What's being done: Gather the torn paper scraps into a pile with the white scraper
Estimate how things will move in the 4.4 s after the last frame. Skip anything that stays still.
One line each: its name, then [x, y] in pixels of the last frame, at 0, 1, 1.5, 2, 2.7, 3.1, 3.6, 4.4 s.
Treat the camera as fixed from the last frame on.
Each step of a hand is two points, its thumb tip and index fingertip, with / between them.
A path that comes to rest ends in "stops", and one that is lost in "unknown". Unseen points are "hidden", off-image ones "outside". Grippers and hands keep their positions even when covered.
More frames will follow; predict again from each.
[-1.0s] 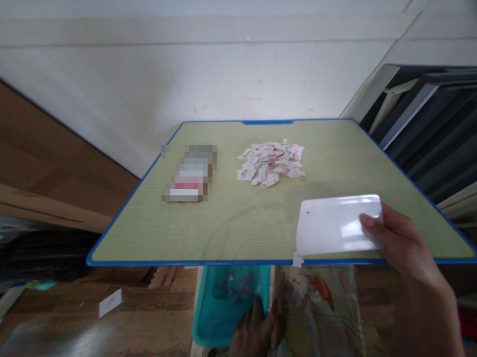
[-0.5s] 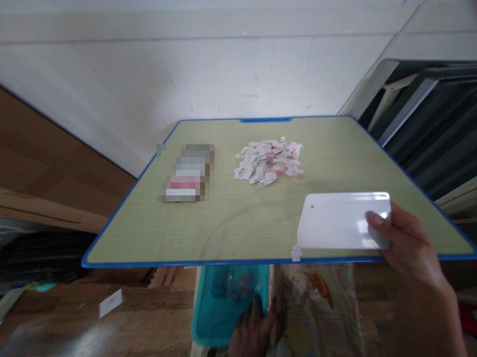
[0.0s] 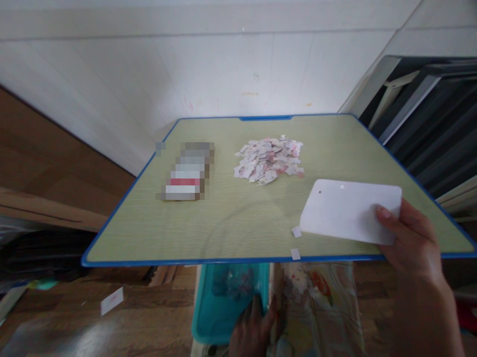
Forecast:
white plastic scraper: [352, 211] [347, 213] [348, 213] [348, 218] [353, 222] [346, 224] [345, 217] [295, 220]
small square paper scrap: [297, 232] [296, 239] [297, 237] [297, 250] [298, 251] [301, 260] hidden hidden
left hand: [260, 327]/[274, 297] [261, 331]/[274, 297] outside/[274, 297] [260, 339]/[274, 296] [259, 345]/[274, 296] [257, 331]/[274, 297] [262, 352]/[274, 297] outside/[274, 299]
right hand: [375, 210]/[372, 197] [372, 210]/[367, 198] [373, 210]/[370, 198] [369, 212]/[366, 200] [377, 215]/[372, 205] [368, 219]/[362, 215] [367, 214]/[364, 201] [319, 219]/[309, 211]

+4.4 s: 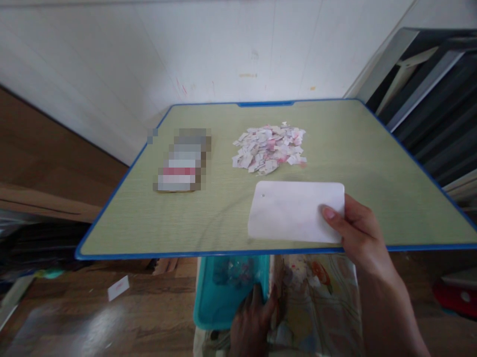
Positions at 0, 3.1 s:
white plastic scraper: [297, 211] [285, 200]
left hand: [264, 341]/[274, 287] [255, 304]/[273, 284]
right hand: [322, 210]/[312, 202] [312, 195]/[296, 194]

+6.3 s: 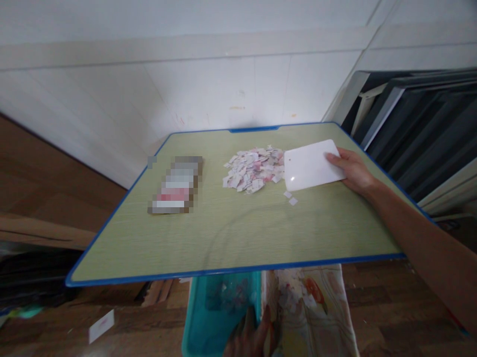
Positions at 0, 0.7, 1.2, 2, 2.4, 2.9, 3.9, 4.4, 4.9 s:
white plastic scraper: [313, 165] [314, 188] [316, 214] [315, 164] [316, 158] [314, 163] [303, 173] [304, 174] [308, 180]
small clump of paper scraps: [291, 198] [308, 233] [322, 264] hidden hidden hidden hidden hidden hidden
narrow paper scrap: hidden hidden hidden hidden hidden [272, 195] [271, 201] [274, 201] [282, 212]
right hand: [328, 155]/[322, 156] [323, 171]/[315, 171] [322, 190]/[312, 192] [325, 161]/[323, 154] [329, 157]/[328, 148] [326, 161]/[323, 153] [315, 173]/[310, 165] [316, 173]/[311, 164] [320, 176]/[317, 169]

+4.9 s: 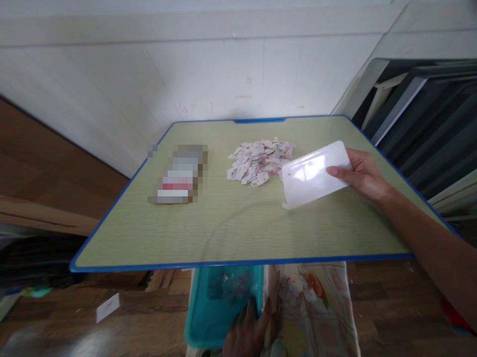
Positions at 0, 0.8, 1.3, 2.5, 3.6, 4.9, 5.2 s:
white plastic scraper: [316, 175] [329, 155] [320, 162] [297, 178] [283, 201] [285, 218] [288, 210]
narrow paper scrap: [286, 206] [299, 216] stops
left hand: [248, 324]/[269, 299] [250, 323]/[269, 298] [249, 322]/[268, 299] [245, 325]/[268, 300] [249, 323]/[267, 300] [254, 332]/[270, 299] [252, 333]/[268, 299]
right hand: [329, 171]/[326, 164] [340, 155]/[338, 146] [331, 161]/[328, 153] [312, 175]/[307, 167] [302, 207]/[296, 203] [303, 222]/[306, 224] [305, 216]/[304, 217]

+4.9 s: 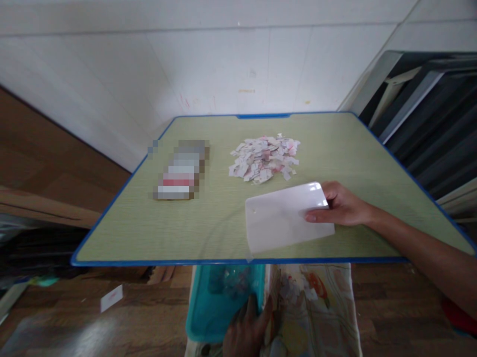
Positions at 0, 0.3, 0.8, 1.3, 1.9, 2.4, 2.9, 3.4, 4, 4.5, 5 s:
white plastic scraper: [288, 216] [291, 209] [287, 213] [290, 206] [285, 221] [307, 172] [329, 166] [322, 185] [330, 188] [326, 204] [324, 200]
narrow paper scrap: [302, 215] [302, 215] [302, 215] [302, 215] [302, 215] [302, 215] [302, 215] [307, 226] [309, 236] [307, 251] [308, 252]
left hand: [254, 328]/[270, 296] [252, 329]/[268, 297] [252, 327]/[269, 297] [256, 335]/[268, 296] [252, 333]/[268, 297] [258, 343]/[267, 296] [256, 329]/[266, 297] [255, 330]/[266, 296] [259, 337]/[266, 297] [253, 346]/[267, 297] [253, 345]/[267, 296]
right hand: [307, 221]/[309, 224] [309, 215]/[308, 216] [306, 217]/[308, 220] [307, 210]/[307, 211] [306, 226]/[307, 228] [324, 175]/[320, 178] [339, 162]/[337, 165] [334, 177]/[332, 181] [341, 178]/[337, 184] [338, 191]/[336, 197] [336, 188]/[331, 194]

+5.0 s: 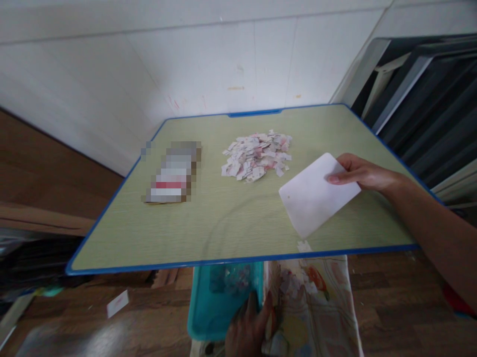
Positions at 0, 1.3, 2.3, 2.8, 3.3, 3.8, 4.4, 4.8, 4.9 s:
white plastic scraper: [318, 194] [318, 203] [328, 133] [324, 143] [320, 150] [320, 151] [317, 163] [311, 203] [312, 203]
small clump of paper scraps: hidden hidden hidden hidden [290, 189] [290, 189] [291, 198] [305, 251] [304, 252]
left hand: [257, 341]/[269, 293] [260, 354]/[268, 293] [258, 329]/[269, 292] [252, 313]/[269, 292] [254, 314]/[267, 291] [258, 316]/[266, 292] [250, 313]/[267, 291] stops
right hand: [328, 182]/[325, 188] [329, 190]/[326, 195] [345, 132]/[340, 127] [333, 146]/[333, 133] [331, 151]/[328, 140] [330, 151]/[326, 142] [328, 162]/[323, 155] [327, 194]/[309, 183] [328, 196]/[309, 185]

